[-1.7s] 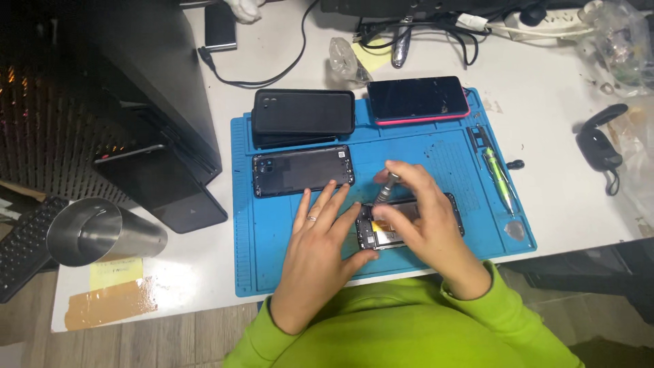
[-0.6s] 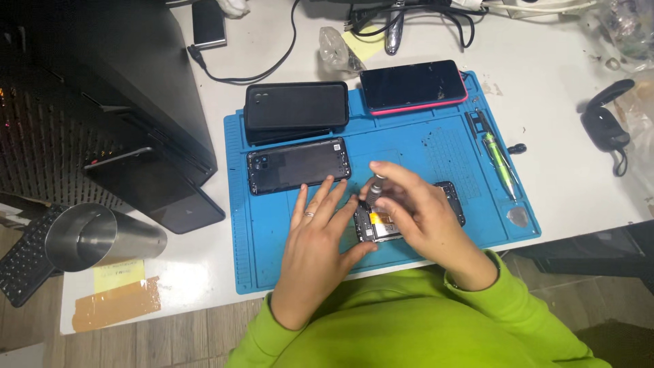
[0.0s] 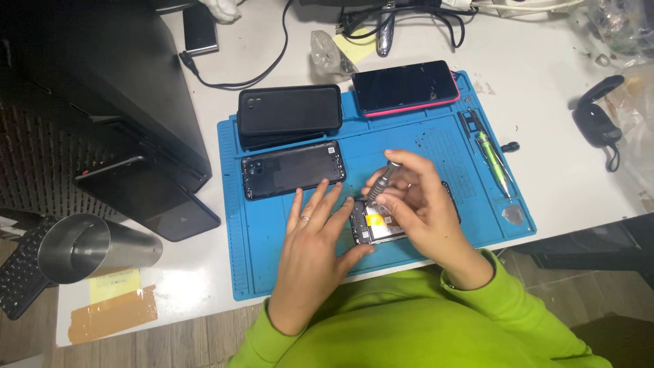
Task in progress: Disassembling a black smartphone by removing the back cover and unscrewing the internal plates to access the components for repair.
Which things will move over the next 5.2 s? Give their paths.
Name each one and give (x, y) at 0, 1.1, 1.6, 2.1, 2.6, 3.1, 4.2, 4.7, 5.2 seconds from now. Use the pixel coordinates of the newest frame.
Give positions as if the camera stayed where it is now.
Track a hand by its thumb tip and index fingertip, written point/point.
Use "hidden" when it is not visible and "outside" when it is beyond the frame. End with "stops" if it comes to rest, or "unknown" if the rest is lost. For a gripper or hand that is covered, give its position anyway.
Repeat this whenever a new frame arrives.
silver precision screwdriver: (380, 183) (378, 188) (381, 183) (384, 182) (420, 181) (422, 181) (380, 197) (366, 210) (362, 203)
left hand: (373, 248)/(351, 201) (372, 250)/(351, 202) (375, 250)/(351, 201) (361, 212)/(362, 204) (347, 200)/(348, 198) (357, 176)/(355, 178) (364, 248)/(356, 205) stops
right hand: (380, 199)/(386, 157) (378, 203)/(385, 161) (378, 199)/(392, 158) (382, 198)/(393, 155) (413, 195)/(441, 149) (416, 194)/(446, 148) (372, 214)/(387, 168) (361, 223)/(362, 186) (353, 220)/(353, 180)

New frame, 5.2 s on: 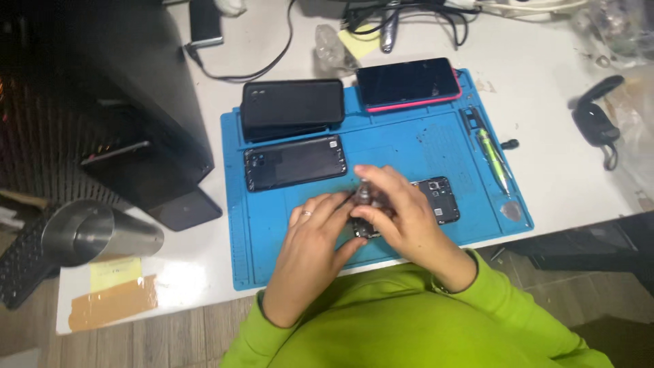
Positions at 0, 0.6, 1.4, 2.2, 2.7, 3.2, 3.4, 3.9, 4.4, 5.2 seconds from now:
silver precision screwdriver: (364, 195) (368, 198) (371, 201) (370, 214) (368, 196) (377, 192) (377, 193) (367, 203) (367, 211) (374, 197)
right hand: (355, 212)/(355, 173) (370, 208)/(360, 175) (367, 216)/(362, 183) (364, 230)/(357, 193) (371, 210)/(364, 174) (377, 208)/(389, 160) (373, 211)/(385, 163) (365, 216)/(362, 184) (366, 226)/(365, 199) (371, 213)/(374, 174)

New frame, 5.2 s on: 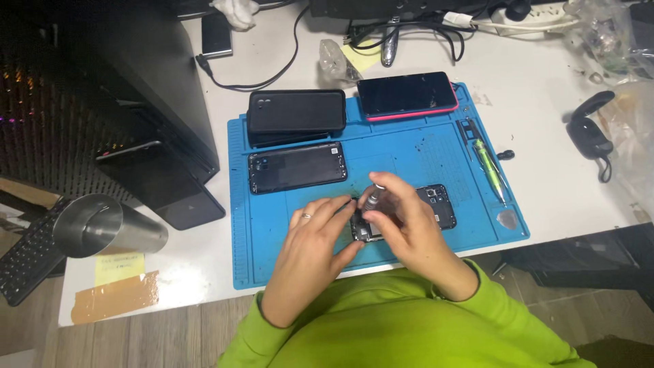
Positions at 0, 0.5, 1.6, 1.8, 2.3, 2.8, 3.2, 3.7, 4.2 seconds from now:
silver precision screwdriver: (372, 200) (371, 201) (369, 205) (369, 205) (386, 193) (414, 196) (447, 192) (444, 191) (403, 204)
left hand: (362, 245)/(359, 203) (361, 245)/(357, 205) (357, 248)/(354, 211) (359, 247)/(354, 208) (365, 247)/(355, 203) (359, 219)/(360, 215) (353, 178)/(349, 184) (349, 177)/(351, 177) (355, 248)/(357, 205)
right hand: (369, 216)/(372, 179) (367, 215)/(374, 177) (372, 217)/(370, 177) (361, 223)/(370, 179) (379, 210)/(401, 164) (408, 211)/(452, 164) (434, 207)/(481, 168) (431, 207)/(478, 166) (390, 218)/(423, 168)

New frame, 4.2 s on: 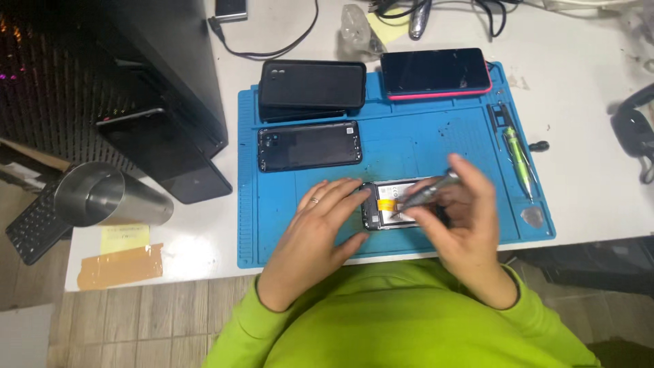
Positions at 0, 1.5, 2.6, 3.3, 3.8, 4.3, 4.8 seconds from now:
silver precision screwdriver: (423, 194) (377, 207) (380, 206) (382, 206) (381, 210) (380, 212) (384, 208)
right hand: (406, 208)/(450, 155) (368, 227)/(383, 184) (376, 227)/(378, 185) (380, 223)/(386, 181) (379, 223)/(382, 188) (383, 222)/(383, 185) (384, 223)/(391, 182)

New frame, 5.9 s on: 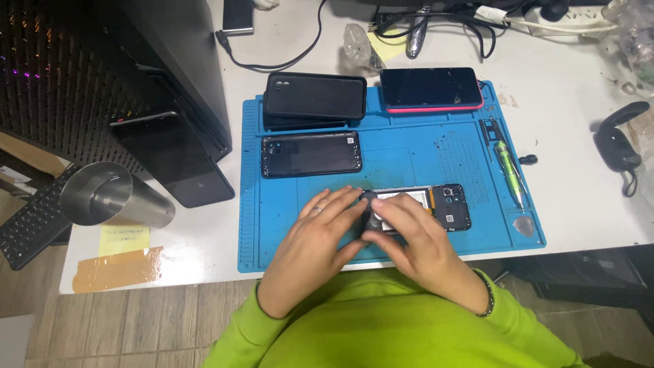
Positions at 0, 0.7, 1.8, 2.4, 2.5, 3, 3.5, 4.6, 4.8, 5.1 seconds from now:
silver precision screwdriver: (374, 219) (382, 214) (382, 210) (387, 210) (389, 210) (371, 223) (376, 215) (390, 195) (392, 198) (393, 202)
left hand: (367, 244)/(368, 200) (366, 242)/(367, 203) (365, 243)/(368, 198) (359, 232)/(362, 225) (360, 232)/(362, 226) (357, 234)/(359, 227) (356, 232)/(360, 224) (362, 231)/(363, 228) stops
right hand: (367, 241)/(377, 202) (381, 229)/(384, 192) (376, 231)/(390, 186) (386, 224)/(401, 182) (386, 225)/(401, 184) (374, 235)/(365, 204) (378, 228)/(374, 189) (387, 211)/(407, 164) (387, 214)/(409, 166) (383, 220)/(410, 170)

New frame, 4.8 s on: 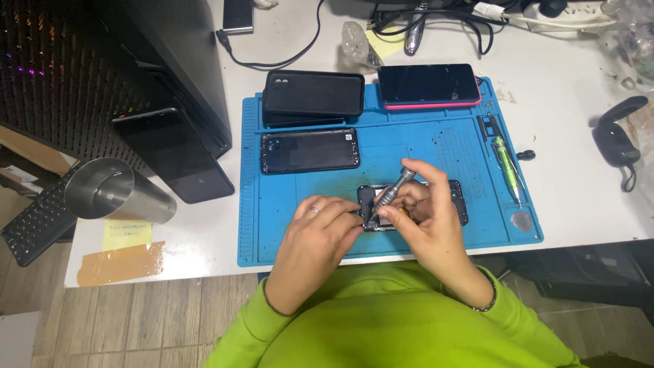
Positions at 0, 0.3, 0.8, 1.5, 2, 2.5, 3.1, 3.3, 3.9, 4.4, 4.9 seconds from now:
silver precision screwdriver: (390, 194) (391, 198) (388, 200) (387, 200) (382, 208) (381, 211) (381, 204) (381, 204) (376, 210) (379, 212) (382, 214)
left hand: (359, 227)/(360, 224) (360, 230)/(361, 226) (352, 220)/(354, 219) (353, 221)/(357, 219) (359, 225)/(358, 220) (362, 226)/(360, 219) (362, 227)/(361, 220) (359, 229)/(360, 220) (361, 233)/(361, 220) (365, 232)/(364, 222) (366, 236)/(369, 212)
right hand: (385, 210)/(407, 162) (381, 216)/(407, 166) (382, 217)/(405, 171) (381, 219)/(399, 174) (379, 226)/(385, 185) (374, 231)/(379, 188) (385, 217)/(383, 174) (375, 226)/(384, 179) (386, 217)/(379, 185) (385, 223)/(379, 189) (383, 228)/(380, 192)

